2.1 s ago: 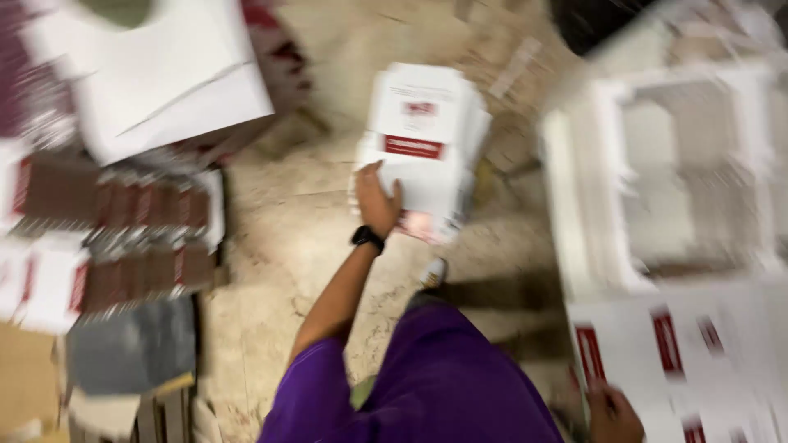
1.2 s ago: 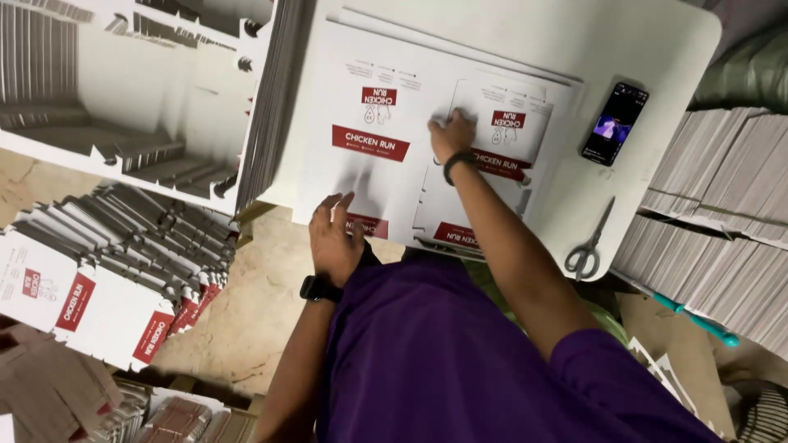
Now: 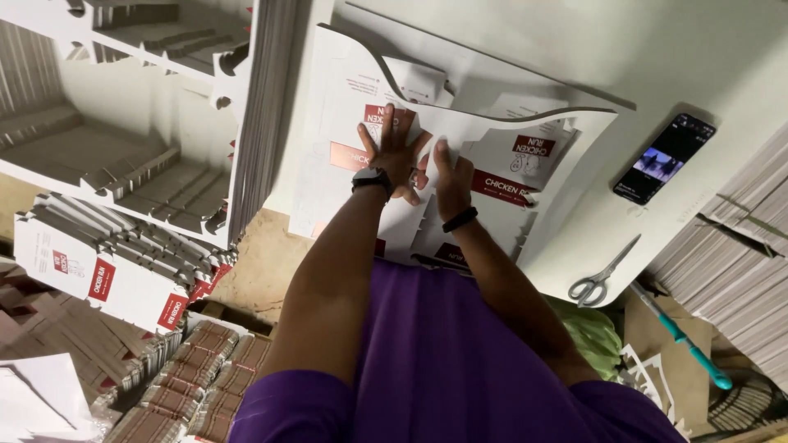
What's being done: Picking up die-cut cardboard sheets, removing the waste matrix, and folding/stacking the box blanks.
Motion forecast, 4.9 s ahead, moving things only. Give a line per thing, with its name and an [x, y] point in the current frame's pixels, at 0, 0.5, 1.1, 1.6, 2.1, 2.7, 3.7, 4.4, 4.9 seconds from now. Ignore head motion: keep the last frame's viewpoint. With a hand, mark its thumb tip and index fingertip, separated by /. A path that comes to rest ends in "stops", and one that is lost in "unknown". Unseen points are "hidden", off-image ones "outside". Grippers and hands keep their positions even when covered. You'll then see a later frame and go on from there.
white die-cut cardboard waste frames: [441, 172] [430, 172] [441, 194] [434, 185] [435, 184] [434, 195] [420, 188] [438, 192] [441, 190]
bunch of Chicken Run box blanks: [367, 162] [365, 157] [374, 191] [373, 188] [373, 187] [369, 197] [366, 188] [379, 191] [380, 191]
left hand: [418, 206]/[427, 133] [403, 182]/[422, 129] [337, 111]/[324, 87] [333, 116]/[317, 106] [343, 110]/[324, 122] [337, 136]/[332, 116] [281, 159]/[296, 194] [323, 223]/[314, 222] [330, 219]/[315, 214]
right hand: [437, 135]/[418, 167] [421, 151]/[410, 151] [448, 151]/[444, 149] [338, 143]/[349, 166] [337, 143]/[348, 161] [350, 152]/[354, 170] [329, 185]/[339, 201] [336, 193]/[343, 202] [331, 259]/[348, 257]

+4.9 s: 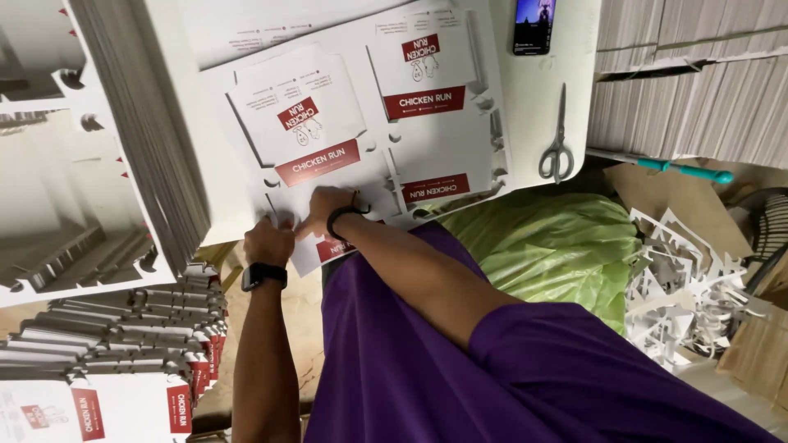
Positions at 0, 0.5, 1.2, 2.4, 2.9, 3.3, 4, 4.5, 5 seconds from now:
white die-cut cardboard waste frames: [373, 133] [374, 128] [370, 129] [356, 133] [359, 130] [363, 121] [375, 115] [384, 109] [374, 118]
bunch of Chicken Run box blanks: [318, 164] [317, 159] [321, 138] [312, 137] [314, 136] [313, 141] [316, 136] [329, 126] [313, 139]
left hand: [290, 222]/[274, 227] [297, 227]/[294, 237] [326, 227]/[324, 230] [303, 233]/[307, 243] [309, 241]/[307, 246] [288, 238]/[287, 253] [294, 225]/[296, 241] [316, 241]/[315, 257] [294, 220]/[271, 205]
right hand: [299, 243]/[317, 234] [315, 232]/[320, 216] [304, 219]/[321, 219] [307, 232]/[333, 229] [287, 242]/[311, 237] [285, 250]/[307, 232] [303, 225]/[315, 220] [313, 228]/[319, 218] [391, 217]/[393, 237]

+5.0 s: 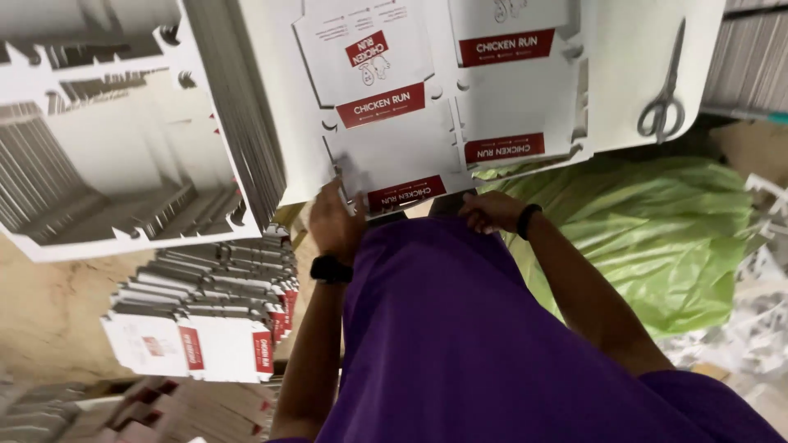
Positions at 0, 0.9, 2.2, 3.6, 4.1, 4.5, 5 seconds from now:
left hand: [363, 192]/[342, 176] [434, 189]/[436, 111] [443, 192]/[441, 111] [443, 189]/[447, 109] [364, 138]/[345, 91] [336, 131]/[332, 109] [341, 139]/[342, 108]
right hand: [459, 189]/[460, 210] [469, 177]/[443, 204] [419, 212]/[412, 216] [467, 180]/[458, 215] [477, 179]/[464, 214] [464, 200]/[467, 219] [576, 82]/[572, 35]

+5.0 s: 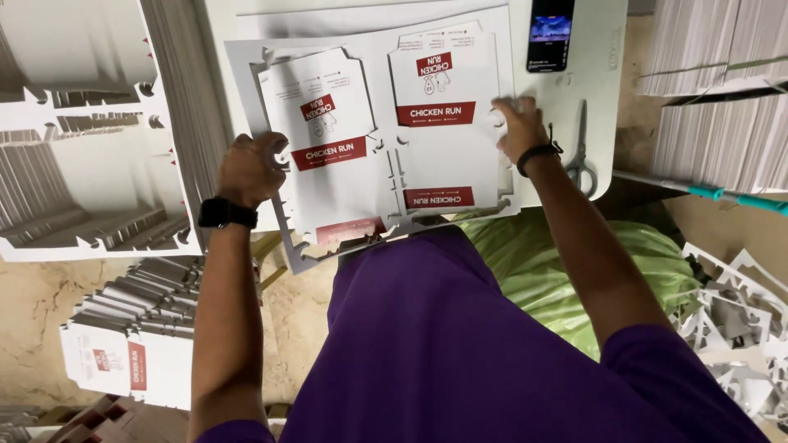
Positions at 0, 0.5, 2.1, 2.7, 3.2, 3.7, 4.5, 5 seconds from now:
white die-cut cardboard waste frames: [387, 135] [390, 134] [149, 141] [14, 163] [146, 152] [203, 185] [235, 197] [242, 197]
left hand: [280, 172]/[284, 147] [278, 165]/[289, 134] outside outside unknown
right hand: [501, 144]/[493, 105] [507, 140]/[500, 113] [362, 20]/outside [258, 3]/outside outside [479, 60]/outside [497, 122]/[481, 75] [499, 133]/[482, 85]

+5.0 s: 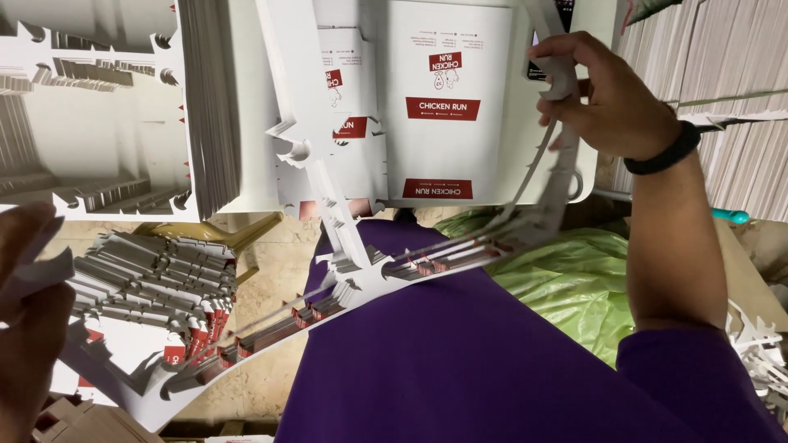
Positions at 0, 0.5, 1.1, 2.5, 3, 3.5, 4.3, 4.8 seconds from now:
white die-cut cardboard waste frames: [310, 135] [299, 105] [311, 120] [387, 122] stops
left hand: [47, 286]/[51, 214] [43, 227]/[33, 144] [103, 213]/[99, 154] [444, 215]/[446, 202] [449, 204]/[449, 205] [457, 202]/[453, 199] stops
right hand: [542, 106]/[535, 59] [503, 66]/[488, 24] [510, 68]/[488, 31] [504, 144]/[507, 125] [499, 214]/[503, 210] [474, 206]/[475, 204] [464, 207]/[466, 206] [474, 203]/[471, 203]

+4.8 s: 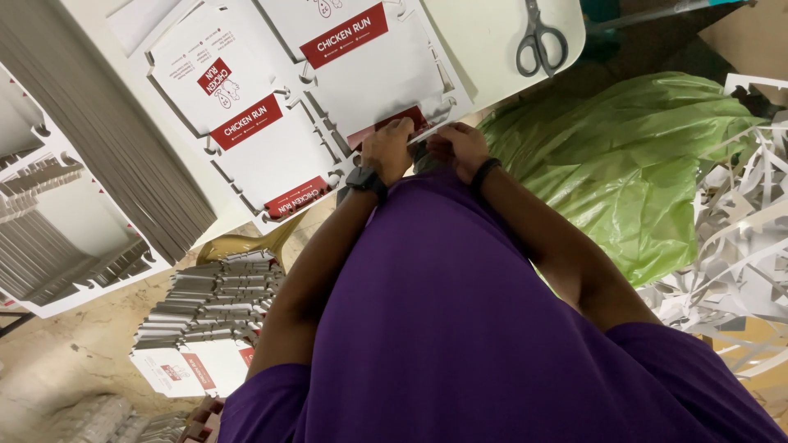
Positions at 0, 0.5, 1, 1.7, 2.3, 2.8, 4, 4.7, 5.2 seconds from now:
left hand: [410, 144]/[409, 137] [409, 142]/[405, 135] [403, 137]/[399, 132] [416, 145]/[403, 137] [412, 140]/[402, 132] [405, 139]/[399, 130] [330, 155]/[316, 139] [222, 151]/[203, 122] [213, 159]/[208, 139]
right hand: [439, 128]/[439, 129] [440, 124]/[443, 128] [439, 125]/[440, 127] [439, 126]/[440, 124] [436, 123]/[433, 118] [433, 126]/[435, 105] [476, 66]/[473, 32] [422, 13]/outside [412, 18]/outside

